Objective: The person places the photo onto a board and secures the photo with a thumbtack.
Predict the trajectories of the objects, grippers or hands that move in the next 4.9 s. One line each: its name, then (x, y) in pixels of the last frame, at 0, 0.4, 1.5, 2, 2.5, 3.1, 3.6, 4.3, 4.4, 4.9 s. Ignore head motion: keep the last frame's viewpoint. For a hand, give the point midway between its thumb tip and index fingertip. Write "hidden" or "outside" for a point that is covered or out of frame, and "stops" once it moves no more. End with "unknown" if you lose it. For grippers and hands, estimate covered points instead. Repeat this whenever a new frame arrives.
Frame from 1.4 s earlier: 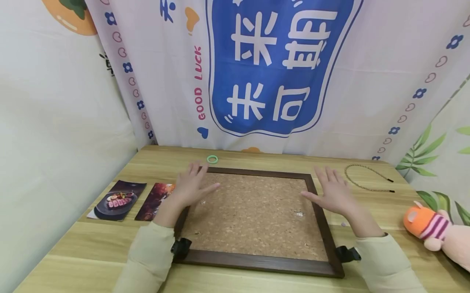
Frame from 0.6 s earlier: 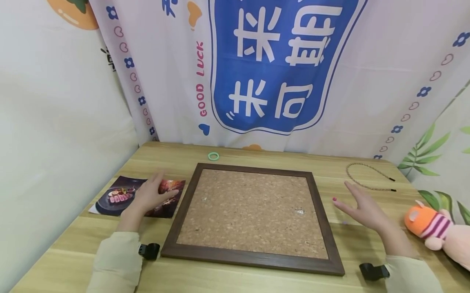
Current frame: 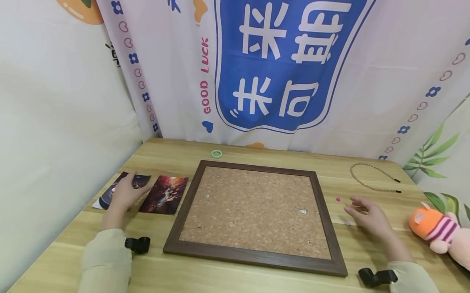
photo of a steak plate: (117, 191) (121, 192) (129, 194) (130, 186) (149, 163) (207, 155) (262, 167) (295, 189) (297, 190) (298, 193)
pale lilac thumbtack: (348, 222) (348, 222) (348, 221) (345, 206) (340, 189) (321, 171) (313, 160) (312, 166) (310, 167) (302, 171)
right hand: (341, 201) (338, 205) (339, 218) (338, 203) (333, 187) (314, 170) (306, 159) (304, 165) (303, 166) (294, 170)

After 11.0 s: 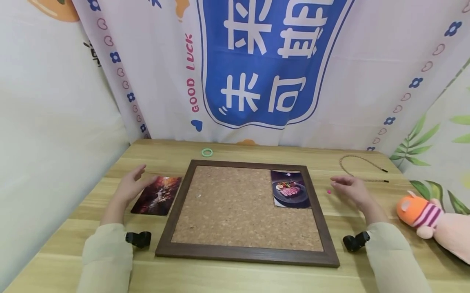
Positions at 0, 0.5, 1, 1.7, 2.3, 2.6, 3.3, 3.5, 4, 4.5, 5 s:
photo of a red forest stream: (156, 195) (158, 196) (156, 195) (154, 195) (151, 179) (162, 169) (204, 176) (205, 179) (209, 182) stops
bright pink thumbtack: (329, 192) (329, 192) (330, 191) (334, 184) (336, 174) (326, 163) (251, 155) (239, 158) (223, 171) (221, 174) (220, 174)
left hand: (144, 169) (145, 185) (146, 189) (142, 188) (135, 173) (147, 163) (188, 168) (192, 171) (195, 176) (196, 178) (197, 180)
right hand: (325, 180) (321, 190) (322, 189) (326, 184) (328, 173) (319, 163) (244, 155) (232, 159) (216, 171) (214, 175) (212, 175)

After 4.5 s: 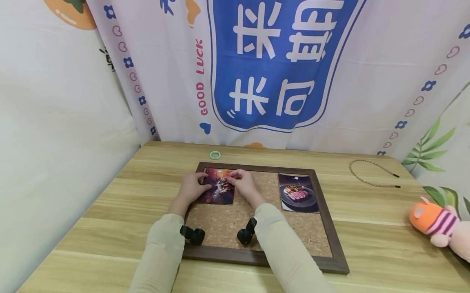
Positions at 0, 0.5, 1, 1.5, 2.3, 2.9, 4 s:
bright pink thumbtack: (229, 176) (228, 176) (223, 170) stops
right hand: (222, 177) (220, 177) (216, 171) stops

